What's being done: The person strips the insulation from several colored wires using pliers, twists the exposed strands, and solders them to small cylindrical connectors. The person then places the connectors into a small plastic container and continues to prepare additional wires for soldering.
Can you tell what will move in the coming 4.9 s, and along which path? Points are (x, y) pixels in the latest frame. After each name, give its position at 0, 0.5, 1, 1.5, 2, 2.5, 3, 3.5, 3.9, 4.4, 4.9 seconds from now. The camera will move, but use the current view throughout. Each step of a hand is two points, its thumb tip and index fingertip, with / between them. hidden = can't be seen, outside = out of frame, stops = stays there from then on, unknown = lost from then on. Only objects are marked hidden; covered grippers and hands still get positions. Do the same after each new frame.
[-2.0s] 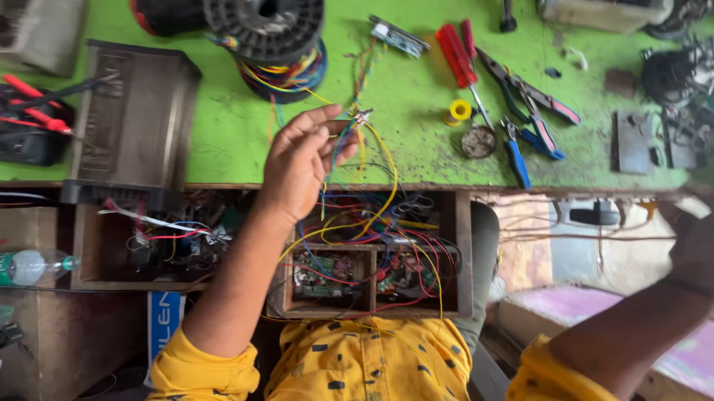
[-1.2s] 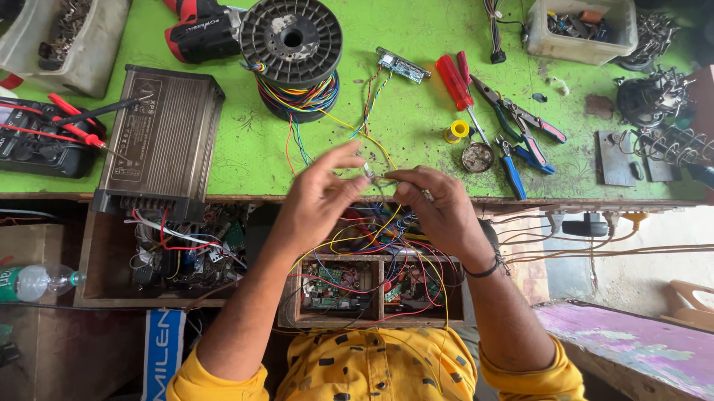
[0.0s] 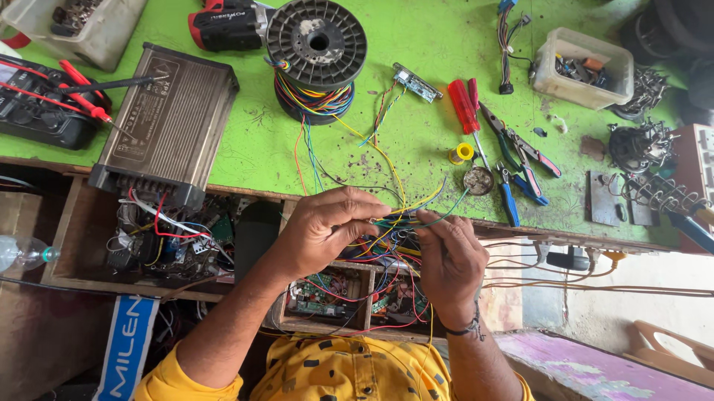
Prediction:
small metal potentiometer with short colored wires: (382, 216) (370, 225) (374, 238) (390, 243) (366, 229) (356, 216) (368, 227) (366, 231) (362, 228) (358, 217) (374, 235)
left hand: (373, 229)/(385, 213) (379, 240)/(382, 218) (376, 251)/(379, 237) (399, 255)/(399, 243) (380, 240)/(380, 234) (376, 223)/(371, 219) (382, 243)/(380, 230) (387, 243)/(380, 234) (383, 238)/(377, 220) (385, 227)/(374, 215) (400, 251)/(388, 208)
right hand: (421, 224)/(426, 210) (413, 268)/(422, 264) (418, 252)/(434, 238) (413, 254)/(414, 240) (399, 254)/(396, 249) (441, 245)/(436, 216) (403, 238)/(393, 257) (396, 249)/(396, 250) (394, 239)/(390, 244) (405, 247)/(403, 240) (416, 242)/(407, 253)

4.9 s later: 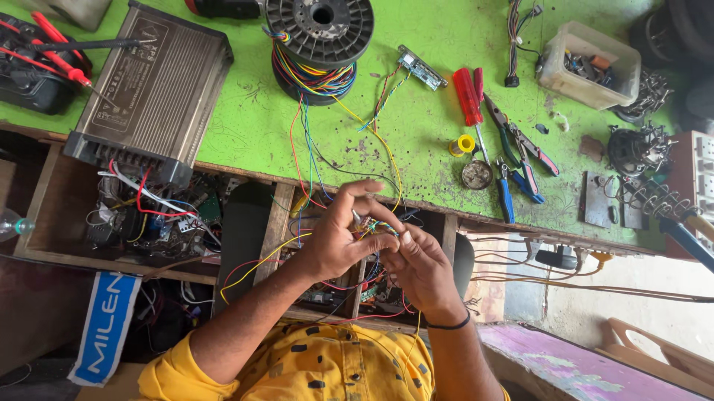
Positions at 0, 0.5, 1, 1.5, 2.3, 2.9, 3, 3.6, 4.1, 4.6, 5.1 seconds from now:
small metal potentiometer with short colored wires: (366, 224) (362, 221) (355, 215) (365, 225) (377, 222) (361, 222) (362, 220) (374, 218) (385, 215) (381, 218) (383, 185)
left hand: (391, 241)/(381, 196) (386, 232)/(378, 202) (375, 225)/(364, 210) (366, 232)/(365, 220) (377, 225)/(376, 219) (380, 231)/(376, 224) (382, 228)/(380, 220) (390, 226)/(388, 219) (390, 223)/(389, 213) (385, 229)/(385, 224) (375, 197)/(385, 169)
right hand: (408, 232)/(398, 243) (396, 240)/(387, 242) (385, 236)/(392, 224) (394, 235)/(393, 231) (387, 234)/(395, 222) (393, 232)/(392, 239) (399, 229)/(396, 239) (397, 226)/(391, 232) (401, 221)/(391, 224) (388, 238)/(378, 234) (440, 222)/(442, 211)

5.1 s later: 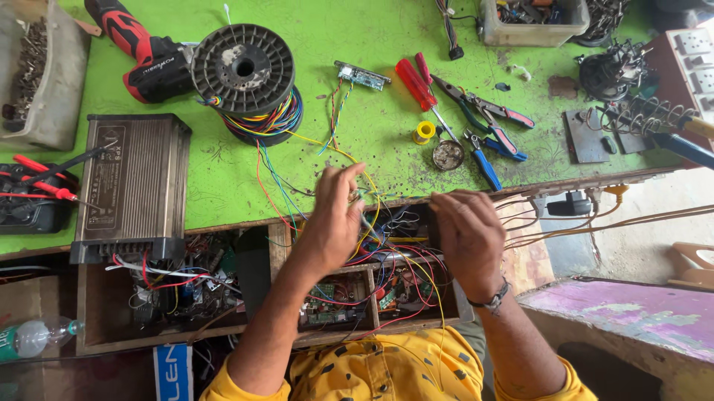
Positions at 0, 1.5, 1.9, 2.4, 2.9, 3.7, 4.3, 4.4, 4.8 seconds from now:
small metal potentiometer with short colored wires: (357, 196) (330, 165) (330, 165) (330, 165) (330, 165) (330, 165) (336, 165) stops
blue-handled wire cutter: (483, 163) (483, 163) (485, 153) (532, 136) (412, 195) (413, 206) (524, 113) (517, 121) (515, 124)
pink and black handled pliers: (499, 117) (516, 98) (507, 109) stops
small round metal tin: (447, 155) (447, 155) (467, 157) (475, 159) stops
thin black wire: (307, 194) (371, 169) (375, 170) (375, 171) (382, 175) (384, 180) (371, 173) (304, 186) (304, 186)
left hand: (366, 204)/(367, 175) (390, 168)/(390, 163) (394, 171)/(394, 167) (395, 169)/(396, 168) (402, 173)/(403, 171) (406, 178)/(407, 177) (377, 147)/(380, 134) (356, 134)/(360, 129) (349, 168)/(341, 158)
right hand: (438, 207)/(435, 197) (498, 106)/(523, 89) (487, 160)/(517, 126) (520, 134)/(548, 124) (415, 204)/(434, 170) (412, 208)/(430, 199) (513, 117)/(541, 97) (504, 128)/(523, 109) (386, 180)/(384, 169)

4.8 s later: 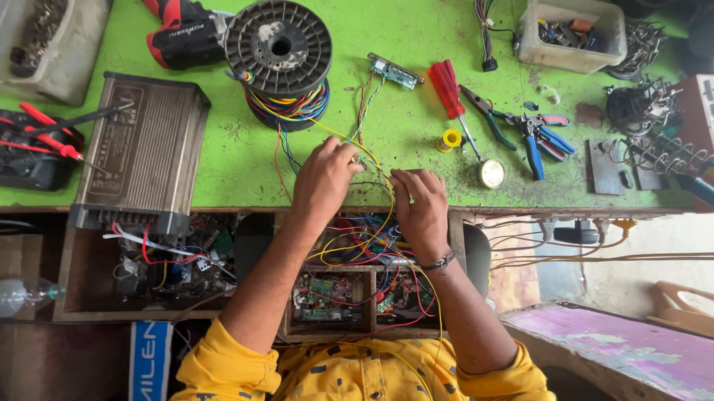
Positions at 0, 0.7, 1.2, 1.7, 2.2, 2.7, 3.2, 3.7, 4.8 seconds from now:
small metal potentiometer with short colored wires: (357, 162) (380, 227) (410, 218) (531, 265) (507, 283) hidden hidden hidden hidden
bunch of long colored wires: (359, 239) (359, 239) (359, 239) (361, 252) (309, 228) (347, 244) (332, 241) stops
left hand: (360, 165)/(352, 154) (370, 222)/(385, 208) (343, 234)/(351, 231) (440, 295)/(461, 265) (260, 190)/(271, 201) (382, 236)/(381, 228) (274, 262)/(260, 213) (349, 297)/(341, 294) (339, 280)/(339, 271)
right hand: (396, 182)/(395, 172) (381, 235)/(387, 208) (417, 227)/(419, 213) (557, 269)/(550, 262) (517, 287)/(503, 276) (401, 326)/(423, 258) (415, 252)/(402, 223) (457, 256)/(458, 224) (550, 120)/(562, 111)

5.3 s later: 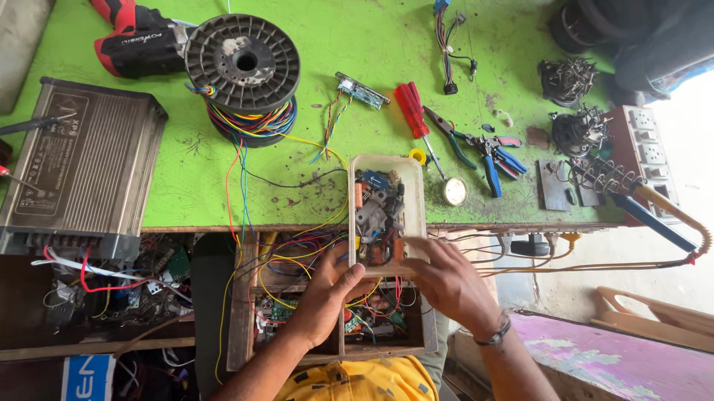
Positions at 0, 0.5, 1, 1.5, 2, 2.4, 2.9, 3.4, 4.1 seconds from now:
small clear plastic container of components: (386, 214) (387, 212) (389, 215) (387, 217) (388, 215) (390, 218) (390, 220) (389, 220) (436, 184)
small metal connector with yellow cap: hidden hidden (382, 230) (425, 195) (428, 204) (430, 211) (432, 219) (434, 221) hidden
left hand: (358, 265)/(359, 245) (357, 269)/(356, 242) (361, 270)/(358, 242) (360, 271)/(357, 242) (360, 271)/(358, 242) (362, 274)/(359, 243) (360, 273)/(357, 243) (358, 272)/(356, 245) (355, 285)/(359, 253)
right hand: (405, 286)/(404, 260) (369, 251)/(363, 229) (385, 241)/(387, 226) (424, 201)/(425, 192) (368, 251)/(379, 251) (363, 256)/(379, 249) (459, 209)/(426, 206) (491, 201)/(454, 206) (466, 216)/(460, 202)

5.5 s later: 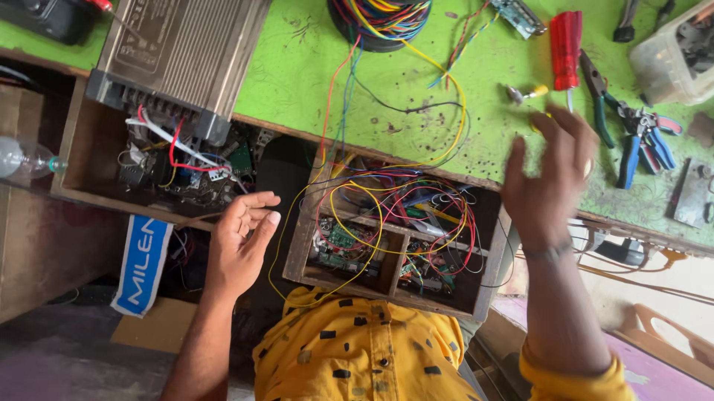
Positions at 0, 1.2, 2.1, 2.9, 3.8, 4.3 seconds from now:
bunch of long colored wires: (396, 212) (405, 212) (283, 145) (268, 154) (276, 149) (327, 128)
thin black wire: (418, 109) (418, 109) (418, 109) (418, 109) (672, 303) (532, 325)
left hand: (278, 216)/(274, 195) (309, 226)/(309, 196) outside/(222, 40) (133, 33)/(192, 61) (214, 52)/(226, 58) (441, 327)/(440, 313)
right hand: (519, 143)/(530, 124) (432, 361)/(421, 337) (431, 241)/(444, 219) (444, 247)/(454, 237) (710, 372)/outside (625, 351)/(642, 342)

